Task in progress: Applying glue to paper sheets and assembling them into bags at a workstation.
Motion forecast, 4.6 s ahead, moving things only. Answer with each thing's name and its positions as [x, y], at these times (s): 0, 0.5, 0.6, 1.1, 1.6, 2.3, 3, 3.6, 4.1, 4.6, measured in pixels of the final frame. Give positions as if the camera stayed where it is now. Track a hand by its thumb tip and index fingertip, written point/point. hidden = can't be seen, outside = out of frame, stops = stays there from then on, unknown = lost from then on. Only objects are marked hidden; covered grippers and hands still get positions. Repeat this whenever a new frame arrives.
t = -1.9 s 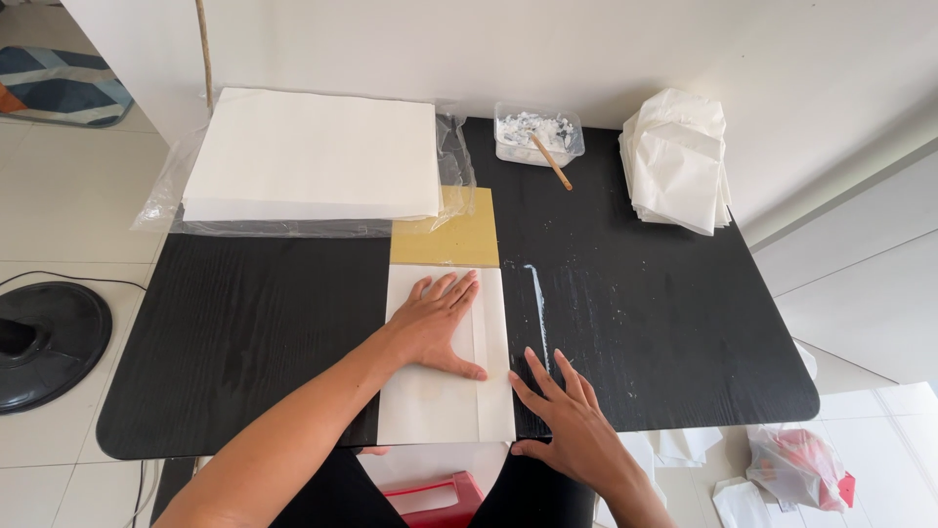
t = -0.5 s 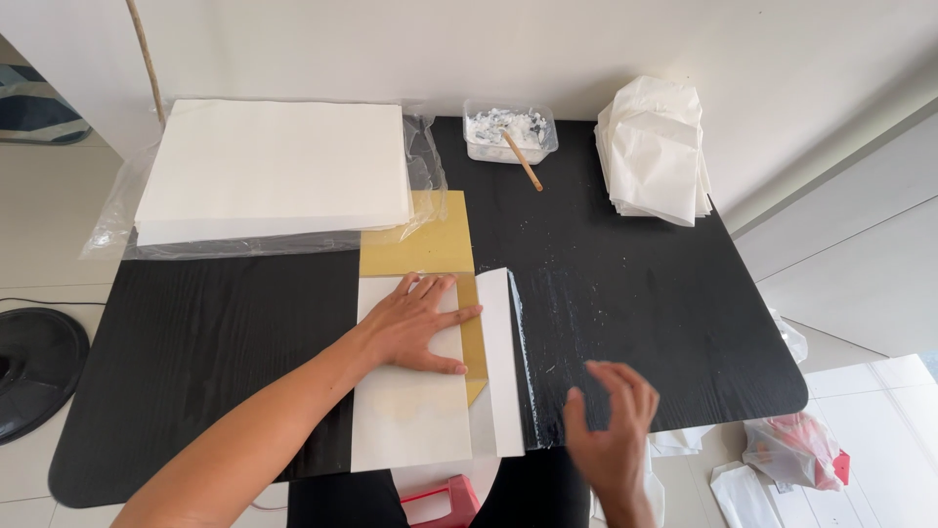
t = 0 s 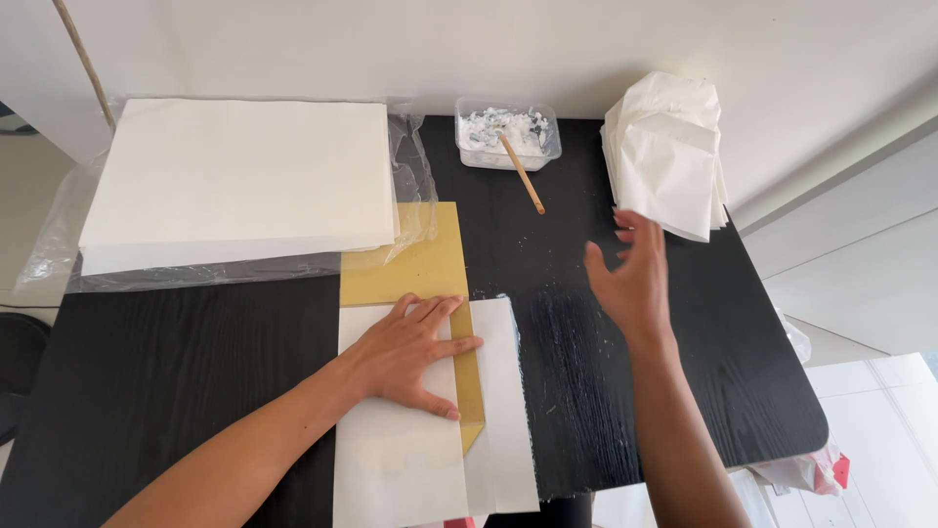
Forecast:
wooden glue brush: [520, 172] [539, 151] [553, 145] [574, 130] [557, 137] [679, 205] [605, 224] [581, 223] [603, 221] [593, 224]
left hand: [462, 427]/[479, 347] [458, 415]/[483, 340] [458, 411]/[483, 339] [453, 405]/[489, 350] [453, 405]/[489, 350] [452, 414]/[485, 356] [453, 424]/[480, 349] [454, 416]/[493, 354] stops
right hand: [592, 251]/[619, 214] [524, 151]/[528, 138] [540, 141]/[538, 135] [562, 126]/[559, 131] [544, 136]/[542, 137] [696, 191]/[669, 202] [597, 227]/[575, 231] [567, 229]/[559, 240] [591, 223]/[579, 234] [576, 228]/[568, 239]

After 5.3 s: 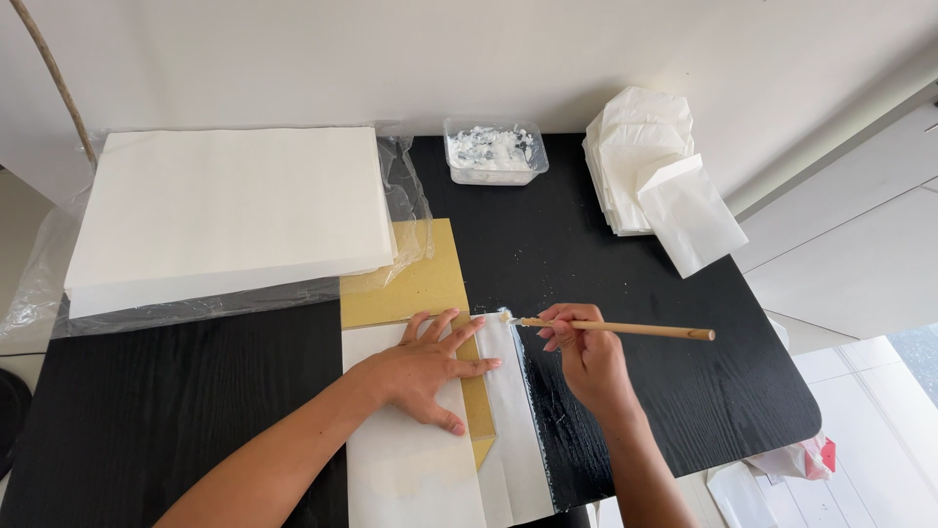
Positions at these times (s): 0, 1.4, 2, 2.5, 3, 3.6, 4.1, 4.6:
wooden glue brush: [608, 327] [638, 335] [624, 353] [613, 322] [684, 378] [670, 386] [670, 377] [675, 388]
left hand: [468, 434]/[501, 366] [470, 438]/[492, 368] [471, 439]/[494, 369] [473, 439]/[495, 370] [469, 436]/[496, 353] [467, 418]/[443, 315] [467, 422]/[444, 317] [469, 428]/[493, 357]
right hand: [557, 322]/[553, 322] [577, 323]/[573, 332] [574, 355]/[572, 368] [565, 319]/[561, 328] [635, 372]/[616, 372] [654, 376]/[637, 374] [658, 366]/[643, 364] [626, 379]/[613, 373]

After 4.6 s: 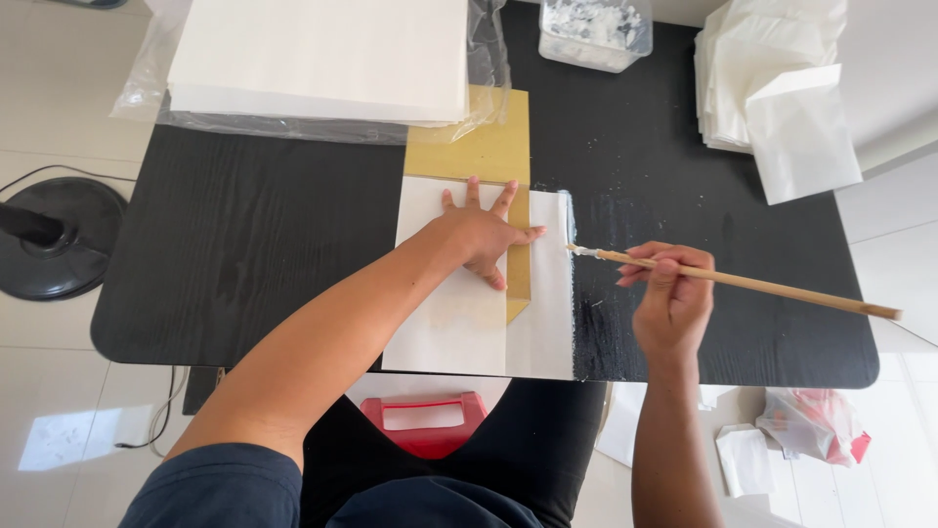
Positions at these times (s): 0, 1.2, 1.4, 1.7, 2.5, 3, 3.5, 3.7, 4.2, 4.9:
wooden glue brush: [725, 279] [686, 233] [686, 232] [701, 239] [711, 254] [704, 264] [729, 288] [726, 294] [718, 280] [710, 278]
left hand: [502, 291]/[539, 236] [501, 291]/[545, 231] [501, 292]/[545, 231] [501, 292]/[545, 231] [498, 291]/[544, 213] [499, 292]/[543, 225] [499, 292]/[544, 230] stops
right hand: [675, 261]/[661, 259] [642, 204]/[636, 210] [638, 205]/[628, 218] [650, 208]/[639, 218] [667, 222]/[652, 227] [652, 232]/[640, 240] [655, 264]/[646, 277] [664, 260]/[651, 268] [647, 261]/[631, 277] [646, 258]/[632, 270]

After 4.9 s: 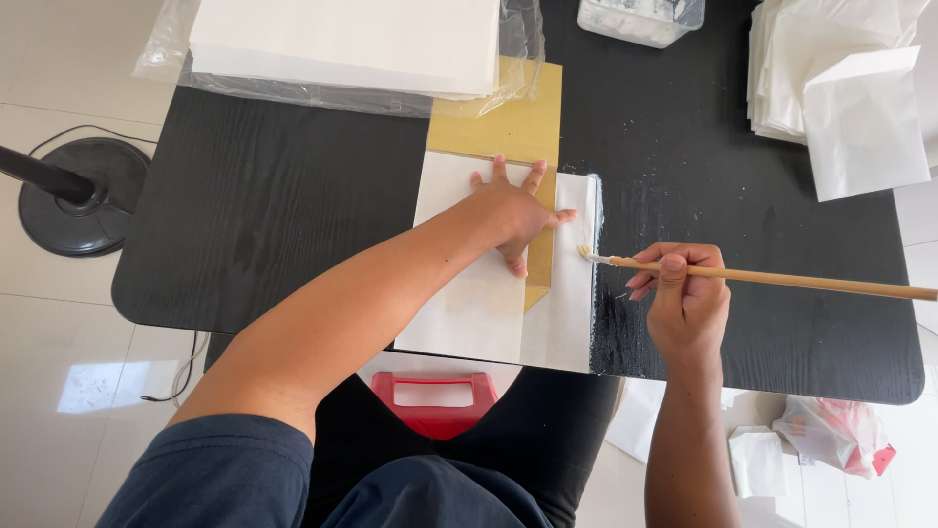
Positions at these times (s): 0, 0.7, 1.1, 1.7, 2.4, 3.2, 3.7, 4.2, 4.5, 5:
wooden glue brush: [752, 276] [751, 283] [755, 281] [785, 320] [746, 310] [746, 291] [738, 293] [776, 302] [747, 324] [726, 327]
left hand: [516, 277]/[572, 218] [517, 277]/[573, 218] [517, 278]/[574, 218] [517, 276]/[573, 216] [517, 267]/[548, 229] [553, 301]/[559, 273] [556, 309]/[559, 268] [553, 314]/[549, 266] [536, 303]/[545, 263] [531, 293]/[559, 255]
right hand: [683, 250]/[665, 261] [679, 253]/[664, 264] [683, 253]/[665, 265] [696, 283]/[694, 281] [651, 291]/[647, 299] [650, 275]/[648, 283] [644, 282]/[637, 293] [670, 276]/[676, 268] [648, 284]/[652, 288] [629, 302]/[635, 308]

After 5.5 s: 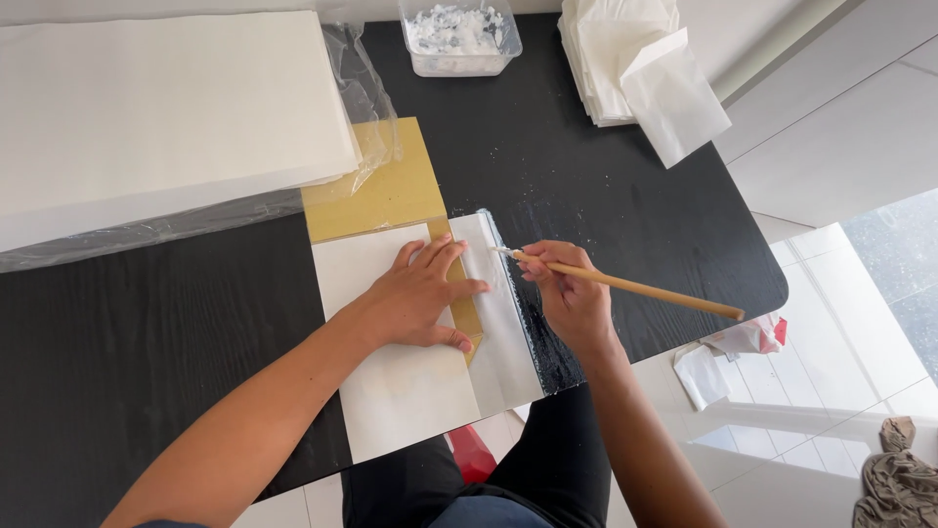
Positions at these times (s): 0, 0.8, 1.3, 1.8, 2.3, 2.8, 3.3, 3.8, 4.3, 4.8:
wooden glue brush: [611, 282] [653, 366] [582, 426] [602, 437] [646, 362] [662, 361] [636, 315] [652, 322] [620, 307] [621, 312]
left hand: [477, 350]/[483, 292] [469, 350]/[476, 268] [468, 350]/[473, 268] [467, 350]/[474, 267] [475, 350]/[477, 271] [473, 351]/[478, 276] [473, 350]/[481, 275] [471, 346]/[485, 267] [470, 347]/[474, 259] [477, 352]/[470, 264]
right hand: [536, 262]/[543, 261] [562, 336]/[557, 325] [541, 388]/[538, 385] [565, 414]/[554, 405] [569, 332]/[578, 331] [573, 355]/[581, 354] [561, 329]/[561, 325] [569, 336]/[570, 332] [571, 360]/[575, 371] [571, 364]/[567, 360]

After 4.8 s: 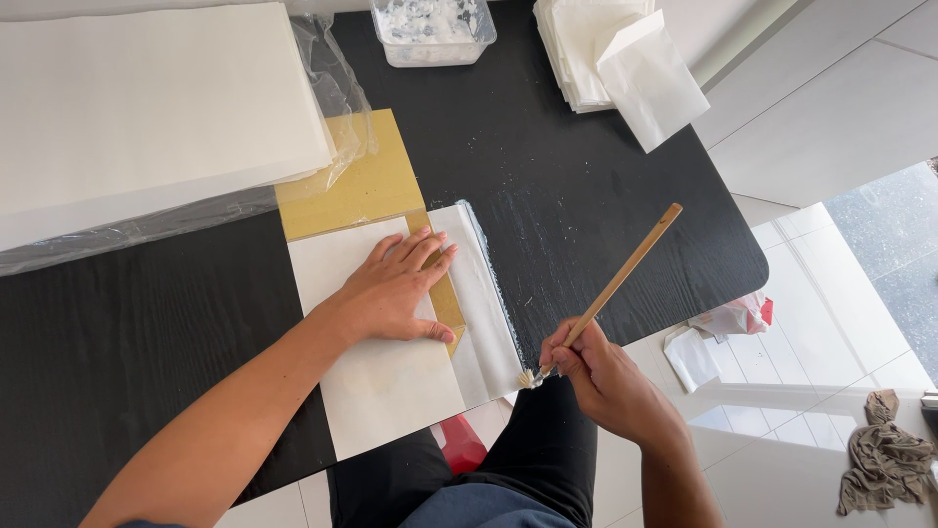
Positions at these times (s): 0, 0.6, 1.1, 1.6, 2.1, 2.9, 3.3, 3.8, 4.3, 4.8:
wooden glue brush: [604, 296] [642, 56] outside outside [577, 3] [663, 367] [683, 373] [661, 355] [652, 344] [683, 334]
left hand: [462, 342]/[454, 254] [466, 342]/[433, 231] [463, 338]/[442, 231] [461, 337]/[434, 222] [462, 330]/[447, 226] [459, 337]/[453, 239] stops
right hand: [556, 349]/[552, 346] [525, 98]/[540, 95] outside outside outside [573, 366]/[575, 362] [584, 371]/[591, 371] [578, 378]/[584, 384] [568, 364]/[575, 364] [582, 338]/[588, 335]

